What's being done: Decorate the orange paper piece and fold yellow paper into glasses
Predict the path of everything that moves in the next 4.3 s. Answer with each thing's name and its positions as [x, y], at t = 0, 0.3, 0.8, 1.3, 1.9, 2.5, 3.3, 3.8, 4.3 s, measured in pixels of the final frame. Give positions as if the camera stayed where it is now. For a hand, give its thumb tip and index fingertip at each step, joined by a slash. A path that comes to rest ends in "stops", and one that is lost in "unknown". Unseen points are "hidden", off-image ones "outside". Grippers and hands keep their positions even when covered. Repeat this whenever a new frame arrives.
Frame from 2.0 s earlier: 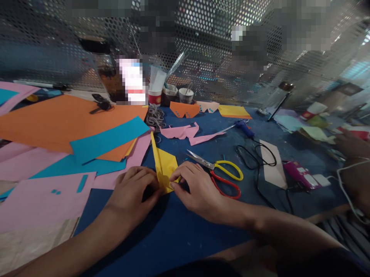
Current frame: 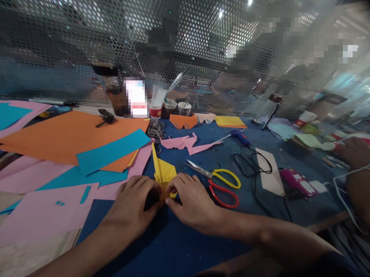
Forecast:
folded yellow paper glasses: [164, 175] [165, 174] [168, 178] [170, 179] [171, 180] [170, 194] [171, 192] [172, 190] [168, 205]
pink paper offcut: [186, 144] [186, 144] [186, 144] [186, 144] [186, 144] [194, 147] [209, 143] stops
red and yellow handled scissors: [214, 178] [214, 178] [214, 178] [216, 174] [237, 173] [230, 171] stops
left hand: [159, 199]/[157, 196] [159, 199]/[157, 196] [160, 200]/[160, 193] [158, 198]/[161, 193] [159, 201]/[161, 196] [149, 203]/[156, 202] [148, 201]/[155, 200] [151, 178]/[159, 182] [156, 183]/[161, 183]
right hand: [168, 197]/[169, 192] [171, 196]/[169, 192] [180, 178]/[174, 168] [202, 177]/[195, 170] [211, 169]/[200, 162] [171, 176]/[171, 173] [182, 170]/[180, 168] [192, 183]/[192, 181] [175, 197]/[171, 192]

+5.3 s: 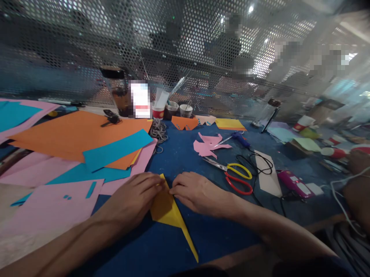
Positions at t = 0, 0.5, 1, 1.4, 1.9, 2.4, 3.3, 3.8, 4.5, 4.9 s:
folded yellow paper glasses: [166, 208] [168, 205] [168, 207] [169, 208] [170, 207] [171, 207] [170, 199] stops
left hand: [155, 192]/[167, 188] [161, 210]/[169, 200] [160, 209]/[172, 197] [160, 210]/[171, 199] [157, 212]/[172, 200] [162, 212]/[172, 198] [158, 195]/[174, 190] [158, 196]/[175, 191] [160, 197]/[175, 193] [166, 205]/[176, 196]
right hand: [176, 196]/[172, 195] [177, 194]/[167, 193] [175, 187]/[159, 184] [172, 189]/[158, 184] [179, 182]/[161, 176] [176, 184]/[161, 180] [188, 215]/[182, 210] [185, 231]/[179, 221] [190, 245]/[182, 238] [188, 242]/[181, 242]

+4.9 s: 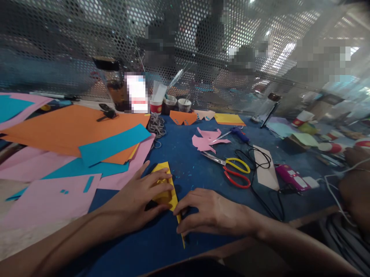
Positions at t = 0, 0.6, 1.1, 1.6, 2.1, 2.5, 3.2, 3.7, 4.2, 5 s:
folded yellow paper glasses: [166, 192] [166, 193] [165, 192] [165, 187] stops
left hand: [164, 199]/[175, 190] [168, 204]/[173, 191] [159, 200]/[173, 190] [157, 199]/[172, 192] [158, 199]/[171, 193] [158, 198]/[172, 190] [159, 198]/[172, 189] [158, 197]/[172, 188] [158, 198]/[171, 187] [160, 199]/[172, 180]
right hand: [186, 233]/[179, 233] [187, 214]/[174, 214] [183, 210]/[174, 211] [178, 206]/[176, 205] [173, 199]/[178, 200] [172, 197]/[179, 198] [173, 195]/[179, 197] stops

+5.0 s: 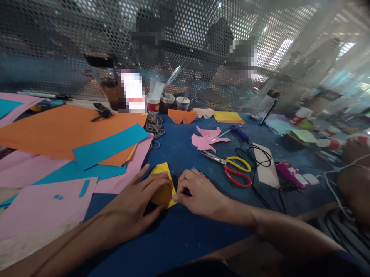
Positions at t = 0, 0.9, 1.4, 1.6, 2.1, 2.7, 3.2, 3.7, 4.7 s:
left hand: [160, 201]/[172, 182] [160, 200]/[173, 180] [160, 200]/[173, 182] [159, 200]/[172, 185] [162, 202]/[173, 182] [163, 201]/[172, 182] [169, 211]/[173, 210] [171, 213]/[175, 208] [171, 214]/[177, 210]

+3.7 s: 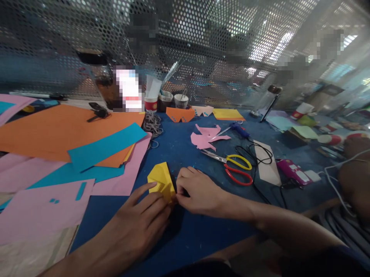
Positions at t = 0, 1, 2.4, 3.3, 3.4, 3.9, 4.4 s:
left hand: [170, 214]/[175, 209] [170, 215]/[177, 211] [173, 215]/[180, 208] [166, 215]/[177, 209] [166, 214]/[177, 208] [156, 188]/[162, 182] [149, 175]/[154, 165]
right hand: [178, 193]/[181, 195] [176, 196]/[182, 197] [173, 191]/[177, 186] [173, 184]/[179, 183] [172, 186]/[179, 184] [171, 189]/[177, 187] [174, 193]/[179, 189]

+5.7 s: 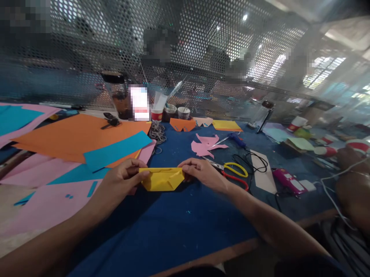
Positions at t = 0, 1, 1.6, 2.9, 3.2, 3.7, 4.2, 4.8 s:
folded yellow paper glasses: [164, 179] [162, 193] [164, 196] [172, 165] [173, 164] [172, 168] [169, 165] [169, 167]
left hand: [153, 169]/[145, 169] [159, 182]/[159, 189] [160, 184]/[160, 191] [169, 172]/[166, 164] [169, 171]/[168, 165] [169, 166]/[166, 162] [156, 155]/[163, 159] [163, 162]/[161, 163]
right hand: [181, 167]/[179, 169] [176, 176]/[181, 185] [176, 177]/[185, 187] [173, 174]/[175, 166] [175, 169]/[177, 164] [187, 158]/[187, 155] [190, 156]/[188, 154] [196, 154]/[193, 150]

